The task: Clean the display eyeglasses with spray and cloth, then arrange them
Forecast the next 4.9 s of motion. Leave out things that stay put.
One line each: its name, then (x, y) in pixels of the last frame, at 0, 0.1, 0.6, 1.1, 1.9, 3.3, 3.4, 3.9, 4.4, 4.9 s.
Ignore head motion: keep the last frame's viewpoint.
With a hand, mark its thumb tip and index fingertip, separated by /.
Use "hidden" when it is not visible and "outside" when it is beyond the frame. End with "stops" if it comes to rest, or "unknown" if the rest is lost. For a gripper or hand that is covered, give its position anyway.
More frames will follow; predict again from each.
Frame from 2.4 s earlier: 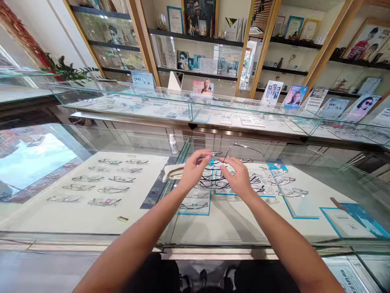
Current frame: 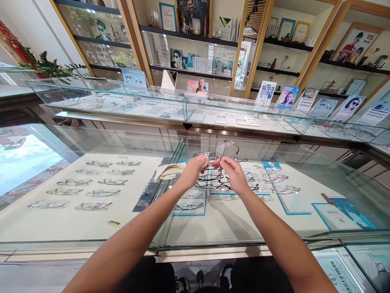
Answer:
thin dark-framed eyeglasses: (222, 155) (224, 154) (225, 153) (228, 153) (228, 152) (229, 153) (229, 153) (225, 150) (218, 133) (217, 131)
small white spray bottle: (205, 162) (209, 164) (211, 164) (162, 142) (152, 150) stops
beige cleaning cloth: (169, 171) (169, 171) (169, 171) (169, 171) (169, 171) (167, 164) (168, 164) (180, 158) (209, 131) (201, 123)
left hand: (207, 156)/(207, 168) (210, 159)/(208, 171) (211, 161)/(208, 172) (168, 146)/(166, 142) (159, 149)/(145, 141) (172, 140)/(169, 149) (173, 141)/(170, 149) (190, 127)/(185, 136) (204, 113)/(197, 121) (205, 117)/(200, 128)
right hand: (220, 161)/(216, 168) (222, 158)/(219, 165) (224, 157)/(220, 163) (228, 156)/(222, 160) (227, 156)/(221, 160) (228, 156)/(222, 160) (228, 156)/(222, 160) (226, 153)/(222, 159) (214, 128)/(210, 137) (213, 133)/(209, 142)

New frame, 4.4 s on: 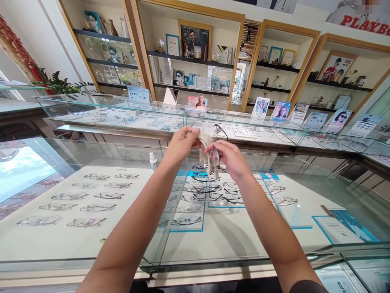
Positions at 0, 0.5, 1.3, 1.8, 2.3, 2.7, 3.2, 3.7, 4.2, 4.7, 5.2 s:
thin dark-framed eyeglasses: (216, 146) (215, 145) (214, 146) (214, 150) (213, 149) (217, 149) (216, 151) (230, 137) (225, 140) stops
beige cleaning cloth: (208, 150) (207, 151) (207, 151) (211, 141) (210, 143) (209, 145) (208, 148) (212, 156) (218, 160) (221, 156) (218, 155)
left hand: (204, 129)/(197, 135) (204, 133)/(200, 142) (212, 137)/(200, 139) (217, 141)/(210, 148) (211, 133)/(210, 149) (216, 146)/(214, 144) (210, 132)/(210, 146) (212, 136)/(213, 150) (222, 141)/(223, 154) (229, 154)/(227, 153) (227, 146)/(225, 148)
right hand: (212, 142)/(209, 151) (211, 146)/(208, 155) (210, 147)/(208, 156) (213, 149)/(210, 156) (211, 150)/(208, 159) (216, 147)/(213, 155) (213, 148)/(209, 157) (232, 134)/(228, 139) (224, 138)/(218, 140) (225, 138)/(220, 141) (223, 139)/(216, 140)

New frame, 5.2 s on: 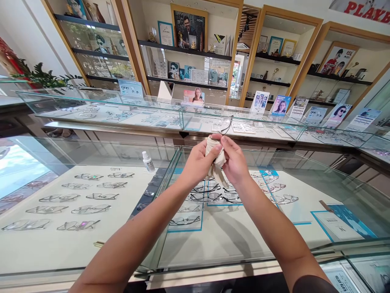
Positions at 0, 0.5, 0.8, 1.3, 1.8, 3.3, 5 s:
thin dark-framed eyeglasses: (224, 137) (225, 138) (224, 135) (225, 137) (222, 136) (233, 138) (241, 137)
beige cleaning cloth: (216, 155) (219, 155) (217, 153) (220, 155) (214, 155) (188, 157) (188, 170)
left hand: (226, 145)/(224, 147) (222, 146)/(222, 153) (227, 151)/(223, 146) (221, 144)/(226, 148) (223, 142)/(222, 141) (193, 134)/(186, 147) (193, 141)/(186, 151)
right hand: (221, 137)/(214, 138) (225, 136)/(219, 137) (223, 137)/(222, 141) (225, 137)/(225, 140) (219, 139)/(221, 142) (238, 130)/(236, 134) (246, 128)/(244, 132)

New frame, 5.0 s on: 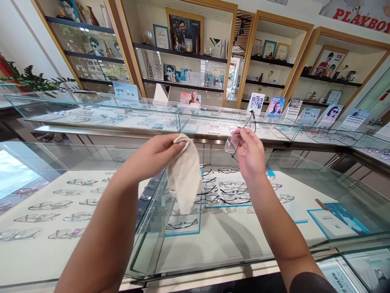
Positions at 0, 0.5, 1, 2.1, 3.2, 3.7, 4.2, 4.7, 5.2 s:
thin dark-framed eyeglasses: (236, 139) (232, 142) (218, 146) (206, 130) (206, 129) (208, 130) stops
beige cleaning cloth: (185, 173) (179, 181) (172, 194) stops
right hand: (241, 130)/(239, 134) (235, 139)/(236, 146) (224, 148)/(226, 157) (221, 140)/(232, 128) (222, 140)/(229, 129) (223, 140)/(232, 131) stops

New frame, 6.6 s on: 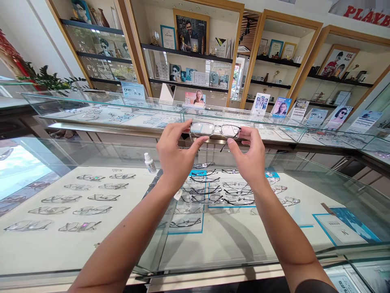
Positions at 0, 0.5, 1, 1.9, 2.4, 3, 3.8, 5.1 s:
thin dark-framed eyeglasses: (216, 129) (216, 128) (215, 127) (218, 131) (218, 132) (214, 138) (216, 140) (220, 136)
left hand: (208, 136)/(195, 122) (206, 135)/(194, 120) (204, 137)/(190, 118) (208, 140)/(197, 119) (210, 140)/(198, 120) (212, 145)/(206, 121) (216, 150)/(214, 126) (217, 145)/(218, 147)
right hand: (230, 140)/(238, 130) (231, 140)/(239, 130) (244, 133)/(243, 127) (248, 131)/(245, 131) (245, 132)/(242, 131) (230, 140)/(228, 140) (224, 147)/(223, 150) (224, 142)/(222, 143)

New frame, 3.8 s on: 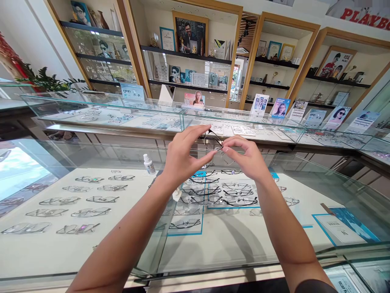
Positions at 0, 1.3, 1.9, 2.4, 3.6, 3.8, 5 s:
thin dark-framed eyeglasses: (215, 141) (218, 137) (225, 147) (239, 171) (237, 169) (237, 168) (210, 171)
left hand: (215, 151)/(213, 128) (216, 146)/(216, 148) (220, 153)/(218, 155) (233, 172)/(232, 173) (235, 170)/(233, 166) (236, 169)/(234, 167) (207, 176)/(205, 177)
right hand: (222, 148)/(222, 151) (223, 143)/(221, 144) (239, 148)/(253, 161) (260, 153)/(270, 165) (256, 155)/(267, 166) (256, 154)/(266, 166) (234, 169)/(232, 167)

